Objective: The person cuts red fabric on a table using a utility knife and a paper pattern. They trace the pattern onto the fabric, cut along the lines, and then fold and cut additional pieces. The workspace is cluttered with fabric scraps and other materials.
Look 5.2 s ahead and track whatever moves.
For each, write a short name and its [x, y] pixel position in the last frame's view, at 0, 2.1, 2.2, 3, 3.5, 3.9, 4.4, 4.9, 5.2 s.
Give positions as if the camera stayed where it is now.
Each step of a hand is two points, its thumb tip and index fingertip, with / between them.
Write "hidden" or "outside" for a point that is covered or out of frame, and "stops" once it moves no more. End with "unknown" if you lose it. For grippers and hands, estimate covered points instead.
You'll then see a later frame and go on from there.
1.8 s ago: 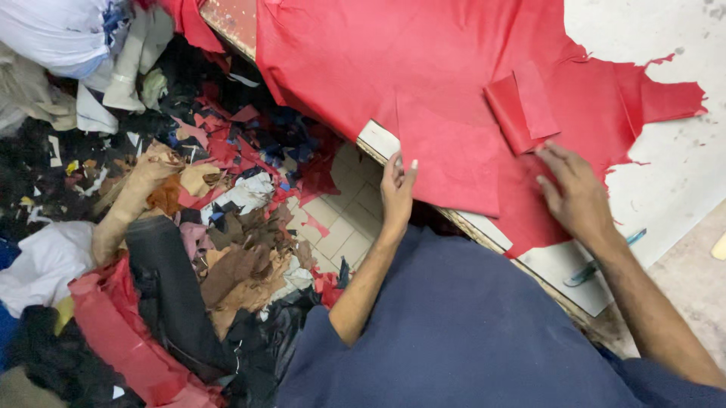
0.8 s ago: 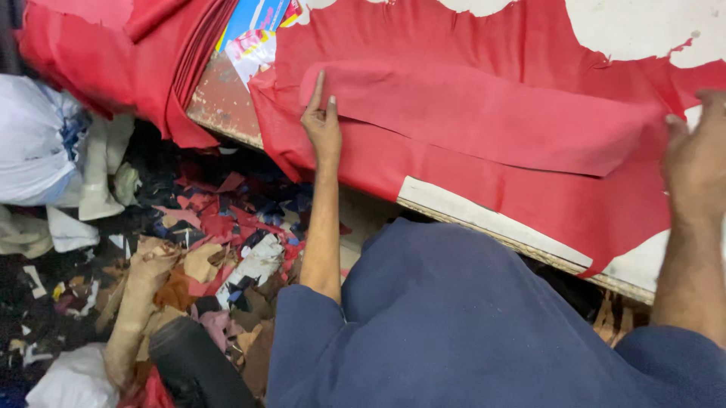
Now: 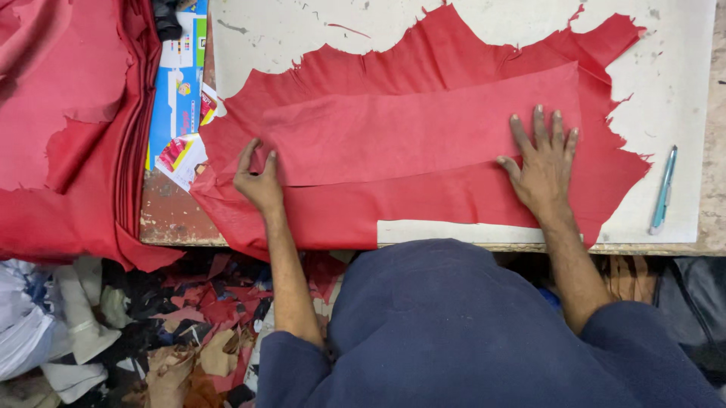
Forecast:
long pink-red pattern piece: [420, 134] [388, 127] [390, 124] [492, 93] [423, 119] stops
right hand: [496, 159]/[515, 118] [531, 122]/[558, 88] [529, 123]/[558, 87] [530, 122]/[560, 83] [536, 128]/[563, 89] [525, 123]/[561, 85] [650, 38]/[669, 37] [615, 37]/[634, 30] [627, 21]/[648, 18]

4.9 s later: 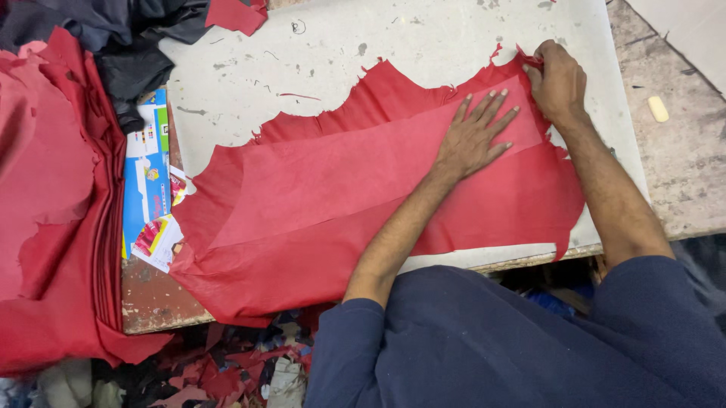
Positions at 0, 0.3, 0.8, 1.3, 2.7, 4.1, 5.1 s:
teal utility knife: [572, 227] [572, 227] [572, 227] [572, 227] [624, 173] [573, 94] [542, 107]
left hand: [510, 146]/[517, 107] [510, 148]/[517, 108] [503, 146]/[503, 96] [341, 185]/[302, 162] [448, 152]/[442, 127] [510, 137]/[498, 65] [331, 167]/[284, 146]
right hand: [528, 63]/[541, 55] [534, 49]/[550, 45] [524, 100]/[518, 75] [459, 143]/[491, 109] [601, 188]/[612, 182] [518, 96]/[514, 85] [509, 100]/[498, 95]

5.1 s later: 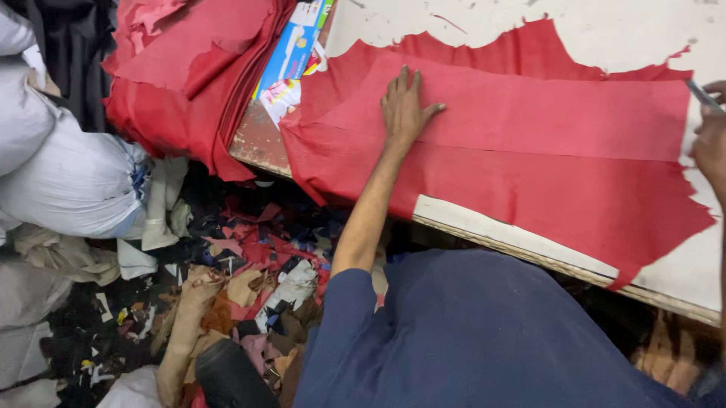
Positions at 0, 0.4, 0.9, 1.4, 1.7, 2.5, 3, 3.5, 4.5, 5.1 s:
teal utility knife: [703, 96] [408, 49] [405, 52] [483, 70] [553, 83] outside [719, 36] [620, 136] [358, 96] [338, 105]
long jagged red offcut strip: hidden hidden hidden hidden [535, 51] [535, 51] outside hidden hidden hidden
left hand: [446, 106]/[417, 68] [451, 110]/[405, 63] [447, 114]/[402, 63] [437, 118]/[387, 64] [430, 117]/[382, 64] [433, 111]/[383, 52] [438, 106]/[384, 52] [432, 105]/[392, 67] [376, 139]/[358, 120] [378, 144]/[355, 132]
right hand: [667, 113]/[657, 104] [431, 58]/[427, 53] [396, 59]/[397, 53] [469, 80]/[463, 72] [535, 93]/[525, 83] outside outside [603, 140]/[632, 124] [394, 103]/[376, 96] [348, 127]/[338, 120]

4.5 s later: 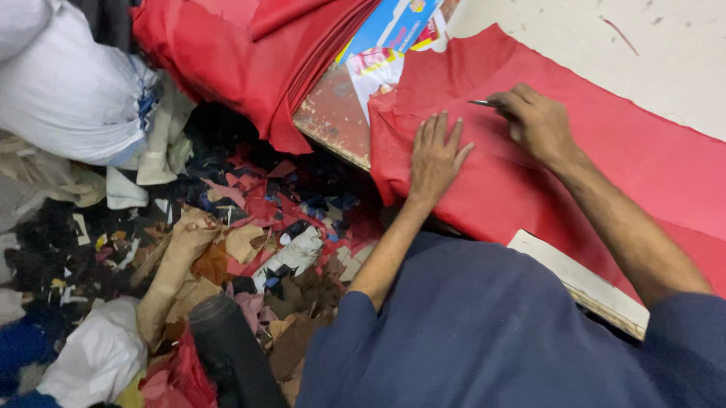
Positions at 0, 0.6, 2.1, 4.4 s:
teal utility knife: [490, 104] [452, 103] [466, 124] outside
left hand: [471, 146]/[457, 119] [472, 153]/[448, 132] [431, 101]/[443, 95] [462, 101]/[443, 95]
right hand: [512, 115]/[496, 102] [440, 123]/[431, 112] [473, 128]/[463, 114] outside

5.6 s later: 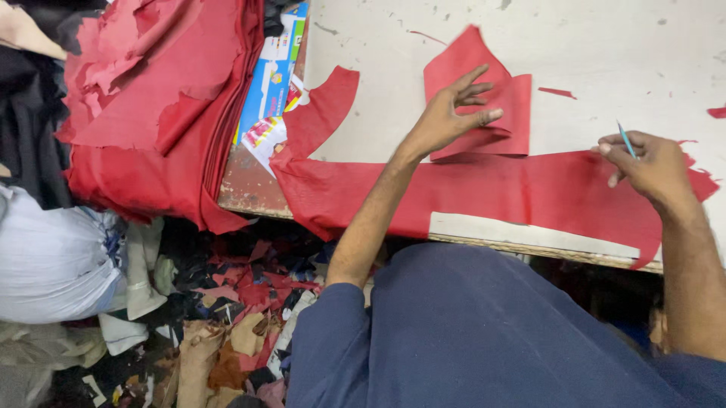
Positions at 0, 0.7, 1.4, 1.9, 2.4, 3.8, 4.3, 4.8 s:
long pink-red pattern piece: [482, 102] outside outside hidden hidden hidden hidden hidden
ragged red leather piece: [476, 190] [476, 190] [476, 190] [455, 194] [432, 180] outside stops
teal utility knife: [627, 143] outside outside outside stops
large red leather hide with holes: [153, 96] [153, 96] [153, 96] [153, 96] [153, 96] [153, 96] [153, 96] [303, 303]
right hand: [605, 148]/[606, 145] outside outside [663, 205]/[693, 199] [586, 173]/[598, 154] unknown

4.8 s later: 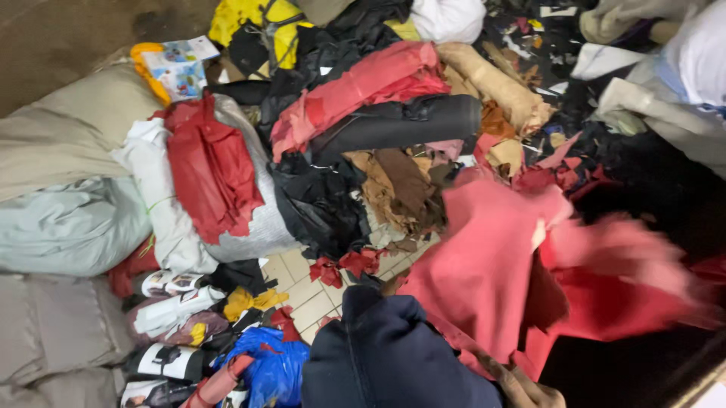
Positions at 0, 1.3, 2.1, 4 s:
large red leather hide with holes: [544, 278] outside outside outside
left hand: [462, 288]/[473, 271] outside outside outside
right hand: [508, 372]/[498, 355] outside outside outside

